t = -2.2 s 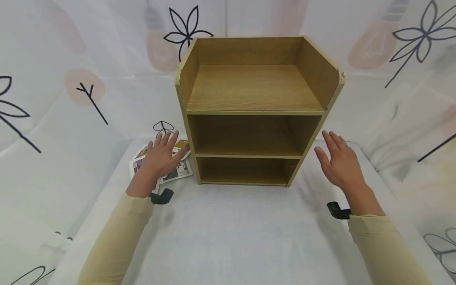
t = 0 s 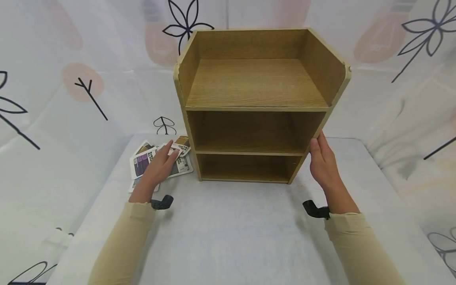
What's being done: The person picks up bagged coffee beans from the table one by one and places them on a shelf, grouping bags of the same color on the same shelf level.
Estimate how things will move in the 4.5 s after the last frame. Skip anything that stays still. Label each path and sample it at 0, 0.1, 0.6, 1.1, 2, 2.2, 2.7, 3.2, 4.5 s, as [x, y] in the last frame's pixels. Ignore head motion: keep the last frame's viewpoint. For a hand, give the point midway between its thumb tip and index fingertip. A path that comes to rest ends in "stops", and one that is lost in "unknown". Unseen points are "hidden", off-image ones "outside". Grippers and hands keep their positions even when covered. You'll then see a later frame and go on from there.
purple and white coffee bag: [145, 162] [145, 162] [145, 162] [146, 159] [148, 160] [148, 160] [149, 158] [148, 157] [156, 153]
left hand: [180, 145] [179, 146] [172, 151] [164, 158] [161, 165] [159, 166] [156, 161] [152, 159] [159, 153]

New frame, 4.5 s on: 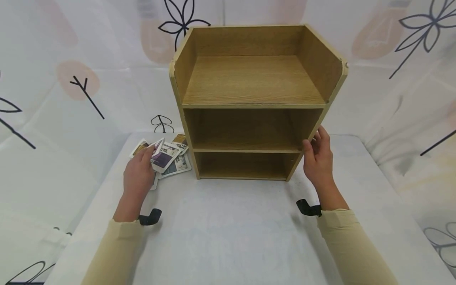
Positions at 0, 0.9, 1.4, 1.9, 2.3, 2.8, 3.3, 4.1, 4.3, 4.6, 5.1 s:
purple and white coffee bag: [153, 151] [161, 154] [165, 164] [186, 166] [202, 157] [211, 145] [215, 126] [221, 79] [225, 71] [229, 66] [229, 73]
left hand: [156, 152] [160, 153] [165, 158] [183, 161] [200, 151] [208, 141] [210, 122] [213, 77] [219, 69] [228, 64] [231, 73]

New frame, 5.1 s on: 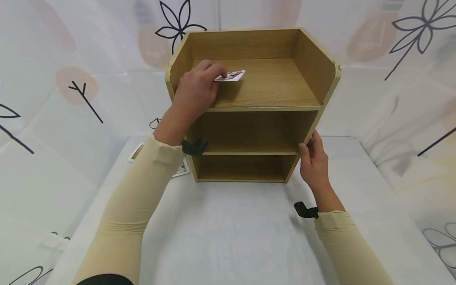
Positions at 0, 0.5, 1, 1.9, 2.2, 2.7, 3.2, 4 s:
left hand: [226, 76] [231, 88] [233, 89] [214, 75] [201, 76] [183, 84] [167, 98] [170, 124]

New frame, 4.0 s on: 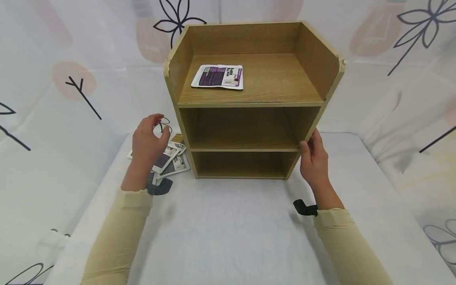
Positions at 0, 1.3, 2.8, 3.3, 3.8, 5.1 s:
purple and white coffee bag: [164, 158] [164, 154] [159, 151] [155, 146] [151, 143] [143, 121]
left hand: [170, 120] [174, 150] [166, 149] [157, 142] [150, 135] [139, 113]

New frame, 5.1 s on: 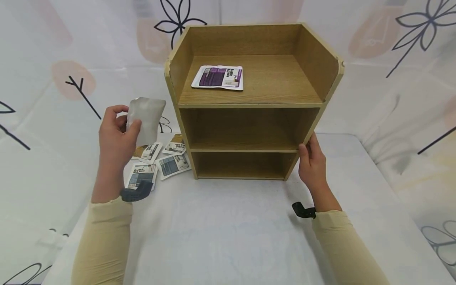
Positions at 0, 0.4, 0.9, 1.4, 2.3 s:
purple and white coffee bag: [145, 120] [137, 111] [128, 99] [113, 81] [167, 54]
left hand: [139, 113] [129, 104] [117, 92] [98, 75] [152, 58]

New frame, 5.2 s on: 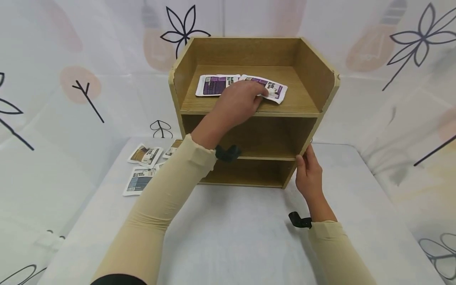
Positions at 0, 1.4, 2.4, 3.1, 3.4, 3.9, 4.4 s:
left hand: [271, 96] [261, 95] [232, 111] [201, 130] [185, 136] [178, 142] [180, 149]

